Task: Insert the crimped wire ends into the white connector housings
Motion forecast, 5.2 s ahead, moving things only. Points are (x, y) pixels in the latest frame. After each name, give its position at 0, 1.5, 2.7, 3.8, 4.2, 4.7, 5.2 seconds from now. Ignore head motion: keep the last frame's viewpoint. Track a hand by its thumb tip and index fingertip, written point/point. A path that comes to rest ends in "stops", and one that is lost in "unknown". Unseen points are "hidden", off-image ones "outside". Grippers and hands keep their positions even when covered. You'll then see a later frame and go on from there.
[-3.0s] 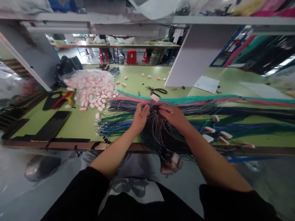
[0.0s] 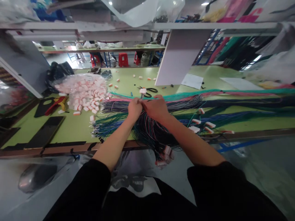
white connector housing: (92, 118) (92, 118) (103, 127) (103, 137) (104, 137) (108, 141) (109, 146)
green crimped wire: hidden hidden (127, 137) (113, 141) (113, 141) (112, 145) (114, 145)
left hand: (138, 100)/(140, 103) (124, 138)/(127, 128) (103, 129)/(104, 124) (102, 139)/(104, 134) (103, 140)/(104, 135) (108, 141)/(108, 138) (109, 148)/(109, 143)
right hand: (143, 105)/(143, 109) (135, 94)/(135, 96) (128, 134)/(133, 138) (114, 140)/(115, 145) (114, 140)/(116, 146) (113, 144)/(114, 149) (115, 138)/(116, 144)

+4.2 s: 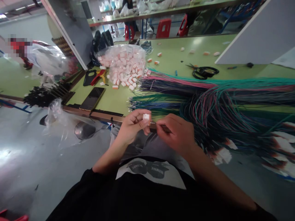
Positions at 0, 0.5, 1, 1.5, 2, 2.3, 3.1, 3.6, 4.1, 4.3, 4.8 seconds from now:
white connector housing: (147, 117) (149, 121) (149, 127) (146, 127) (143, 121) (142, 117) (144, 116) (147, 118) (147, 123) stops
blue crimped wire: hidden hidden hidden (171, 102) (146, 114) (151, 117) (153, 120) (151, 122) (153, 127) (161, 128) (161, 128)
left hand: (150, 119)/(149, 114) (154, 122)/(151, 119) (153, 129)/(151, 124) (150, 130)/(149, 125) (145, 121)/(145, 117) (145, 118)/(144, 116) (148, 118)/(145, 115) (152, 119)/(148, 118) (151, 124)/(148, 121) stops
right hand: (159, 123)/(158, 129) (155, 127)/(154, 132) (155, 121)/(154, 127) (170, 102)/(167, 101) (148, 114)/(144, 116) (154, 118)/(152, 120) (157, 119)/(157, 125) (153, 122)/(154, 129) (157, 128)/(156, 131) (180, 98)/(174, 99) (173, 97)/(170, 98)

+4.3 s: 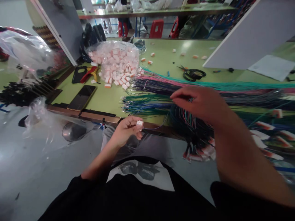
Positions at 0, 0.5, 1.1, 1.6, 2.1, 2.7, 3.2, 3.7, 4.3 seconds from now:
white connector housing: (140, 124) (139, 124) (139, 116) (140, 115) (140, 114) (143, 116) (145, 117) (153, 118) (152, 117)
dark crimped wire: hidden (162, 96) (145, 114) (149, 116) (151, 116) (149, 118) (151, 119) (165, 127) (164, 126)
gray crimped wire: hidden hidden hidden hidden hidden hidden hidden (162, 91) (176, 83)
left hand: (144, 126)/(141, 121) (144, 126)/(141, 122) (144, 118)/(141, 114) (142, 117)/(141, 111) (144, 117)/(141, 111) (146, 118)/(143, 112) (150, 119)/(145, 114) (158, 119)/(154, 115) (157, 118)/(154, 114)
right hand: (172, 99)/(166, 99) (165, 97)/(163, 98) (147, 114)/(143, 116) (153, 115)/(150, 116) (157, 115)/(157, 119) (153, 118)/(153, 123) (152, 121)/(153, 125) (165, 92)/(164, 95) (173, 84)/(170, 84)

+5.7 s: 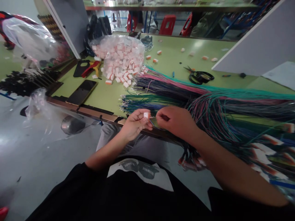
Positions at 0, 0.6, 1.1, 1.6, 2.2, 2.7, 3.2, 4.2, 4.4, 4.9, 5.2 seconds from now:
gray crimped wire: (155, 117) (152, 119) (160, 127) (156, 123) hidden hidden hidden hidden hidden hidden hidden
dark crimped wire: hidden hidden (175, 91) (164, 99) (149, 110) (152, 111) (158, 121) hidden hidden hidden hidden
pink crimped wire: hidden hidden hidden hidden hidden hidden (173, 86) (154, 112) stops
right hand: (159, 117)/(160, 121) (154, 118)/(156, 124) (173, 94)/(172, 97) unknown

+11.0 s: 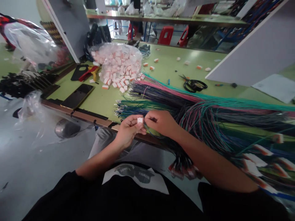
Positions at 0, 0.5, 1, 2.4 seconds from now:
pink crimped wire: (145, 120) (152, 128) (152, 127) hidden
pink crimped wire: hidden (171, 90) (188, 85) (148, 116)
right hand: (146, 120)/(147, 125) (172, 91)/(170, 93) (189, 81)/(186, 80) (152, 115)/(152, 118)

